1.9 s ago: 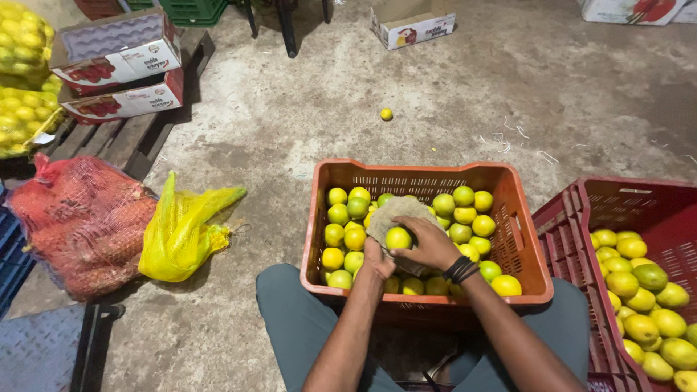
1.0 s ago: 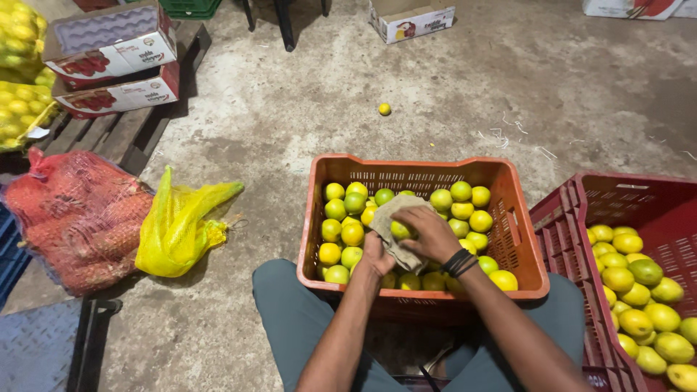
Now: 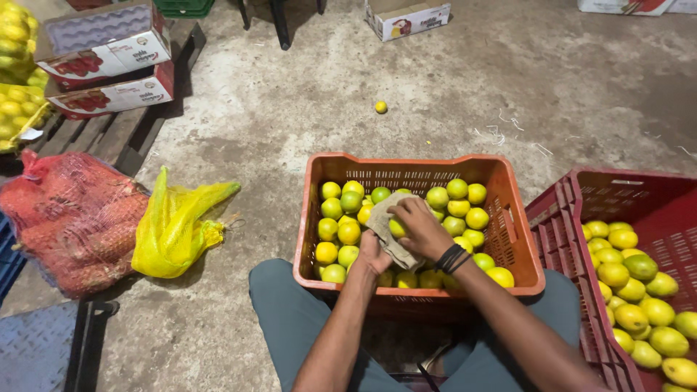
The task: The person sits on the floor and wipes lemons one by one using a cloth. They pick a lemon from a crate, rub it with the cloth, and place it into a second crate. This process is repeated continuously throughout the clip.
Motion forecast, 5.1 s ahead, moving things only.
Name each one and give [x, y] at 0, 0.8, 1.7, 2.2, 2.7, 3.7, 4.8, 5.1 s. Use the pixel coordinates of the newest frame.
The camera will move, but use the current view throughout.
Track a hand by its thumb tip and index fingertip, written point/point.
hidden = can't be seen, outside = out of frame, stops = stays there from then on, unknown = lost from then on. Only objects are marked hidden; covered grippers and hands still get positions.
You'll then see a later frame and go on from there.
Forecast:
yellow-green lemon: [399, 226] [399, 238] [393, 234] [416, 274] [622, 251] hidden hidden hidden
yellow lemon with green tint: [456, 189] [456, 189] [456, 189] [456, 189] [456, 189] [427, 199] [388, 229] [394, 224]
left hand: [381, 219]/[398, 211] [384, 218]/[401, 214] [382, 219]/[399, 212] [375, 216]/[396, 207] [367, 217]/[387, 206] [365, 214]/[383, 205] [373, 214]/[388, 205] [374, 214]/[388, 204]
right hand: [398, 244]/[388, 211] [394, 251]/[387, 218] [392, 249]/[394, 223] [421, 290]/[402, 271] [534, 224]/[551, 212] [421, 206]/[423, 189] [391, 234]/[394, 216] [392, 239]/[396, 213]

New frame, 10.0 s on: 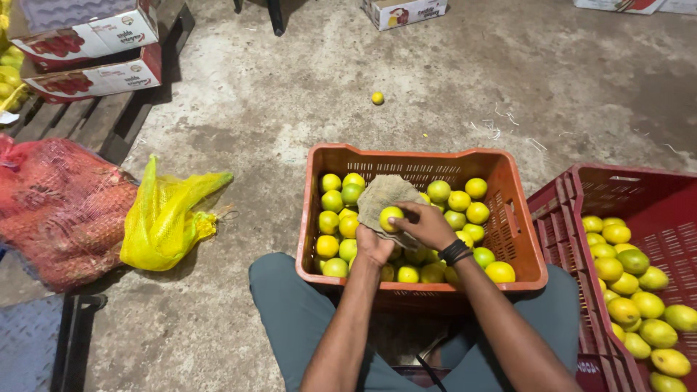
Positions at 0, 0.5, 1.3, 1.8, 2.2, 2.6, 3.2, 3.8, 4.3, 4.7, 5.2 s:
right hand: [393, 221]/[397, 203] [393, 222]/[398, 209] [398, 228]/[402, 201] [398, 227]/[399, 201] [400, 218]/[406, 201] [396, 230]/[403, 211] [390, 225]/[391, 214] [391, 229]/[389, 210] [397, 224]/[392, 199] [398, 235]/[399, 210] [398, 237]/[396, 206]

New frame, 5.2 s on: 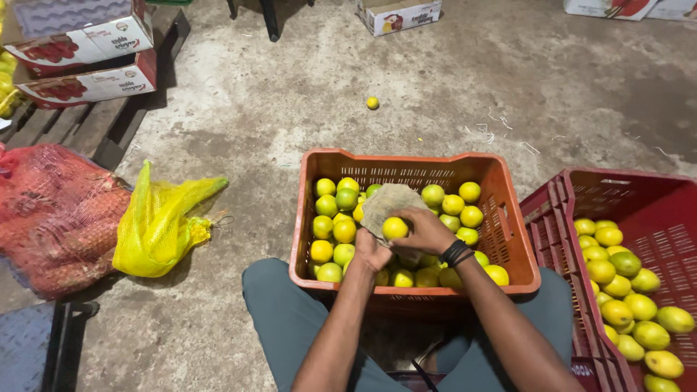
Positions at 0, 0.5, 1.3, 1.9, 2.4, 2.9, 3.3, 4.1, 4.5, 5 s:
yellow lemon with green tint: [395, 229] [394, 227] [399, 222] [396, 230] [399, 222] [396, 219] [402, 209] [393, 229] stops
right hand: [393, 242]/[391, 211] [391, 239]/[392, 212] [391, 231]/[393, 203] [387, 237]/[390, 215] [394, 230]/[393, 201] [392, 230]/[394, 203] [395, 227]/[405, 198] [392, 240]/[390, 215] [393, 237]/[389, 206] [391, 231]/[391, 207]

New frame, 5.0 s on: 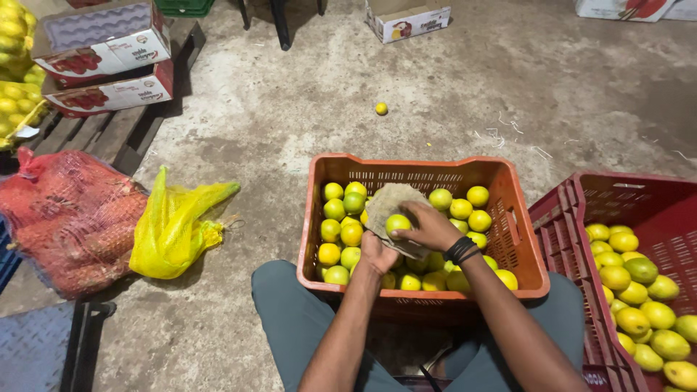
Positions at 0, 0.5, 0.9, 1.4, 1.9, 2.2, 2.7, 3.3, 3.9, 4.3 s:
yellow lemon with green tint: [399, 225] [404, 221] [404, 213] [437, 203] hidden hidden hidden hidden hidden hidden
pale yellow-green lemon: [440, 199] [440, 199] [440, 199] [440, 199] [440, 199] [443, 196] [441, 213] [440, 234] [394, 219] [398, 218]
left hand: [380, 217]/[394, 205] [380, 217]/[394, 206] [380, 216]/[396, 205] [372, 215]/[391, 203] [359, 213]/[376, 198] [342, 219]/[368, 199] [343, 218]/[370, 200] [348, 216]/[373, 199] [370, 211]/[385, 198] [373, 212]/[388, 200]
right hand: [396, 233]/[397, 209] [397, 230]/[400, 206] [396, 229]/[409, 202] [431, 214]/[440, 187] [517, 205]/[531, 187] [437, 210]/[439, 182] [440, 208]/[434, 185] [438, 238]/[434, 219] [394, 237]/[396, 209] [399, 234]/[400, 211]

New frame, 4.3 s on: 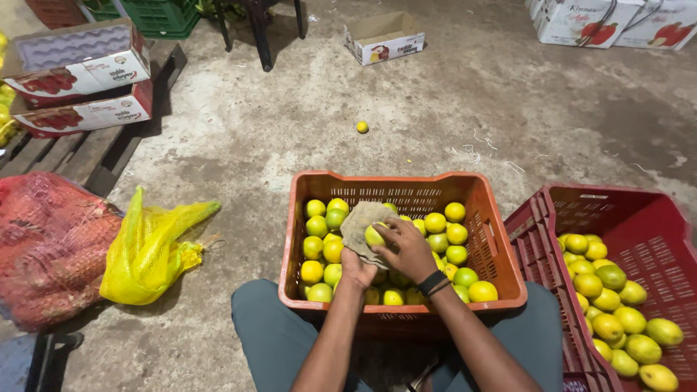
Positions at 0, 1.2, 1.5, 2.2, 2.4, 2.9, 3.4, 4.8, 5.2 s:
grey-beige cloth: [367, 229] [372, 234] [372, 232] [376, 238] [366, 229] [369, 231] [372, 228] [378, 241] [378, 243]
left hand: [354, 229]/[368, 216] [363, 234]/[377, 224] [360, 233]/[375, 223] [360, 232]/[376, 221] [358, 232]/[373, 219] [355, 232]/[372, 219] [355, 231]/[371, 219] [366, 233]/[384, 224] [365, 233]/[383, 224]
right hand: [379, 250]/[379, 227] [375, 255]/[378, 227] [377, 241]/[386, 222] [380, 230]/[383, 220] [374, 245]/[376, 220] [376, 233]/[387, 214] [376, 239]/[378, 221] [381, 252]/[381, 220] [387, 253]/[379, 224]

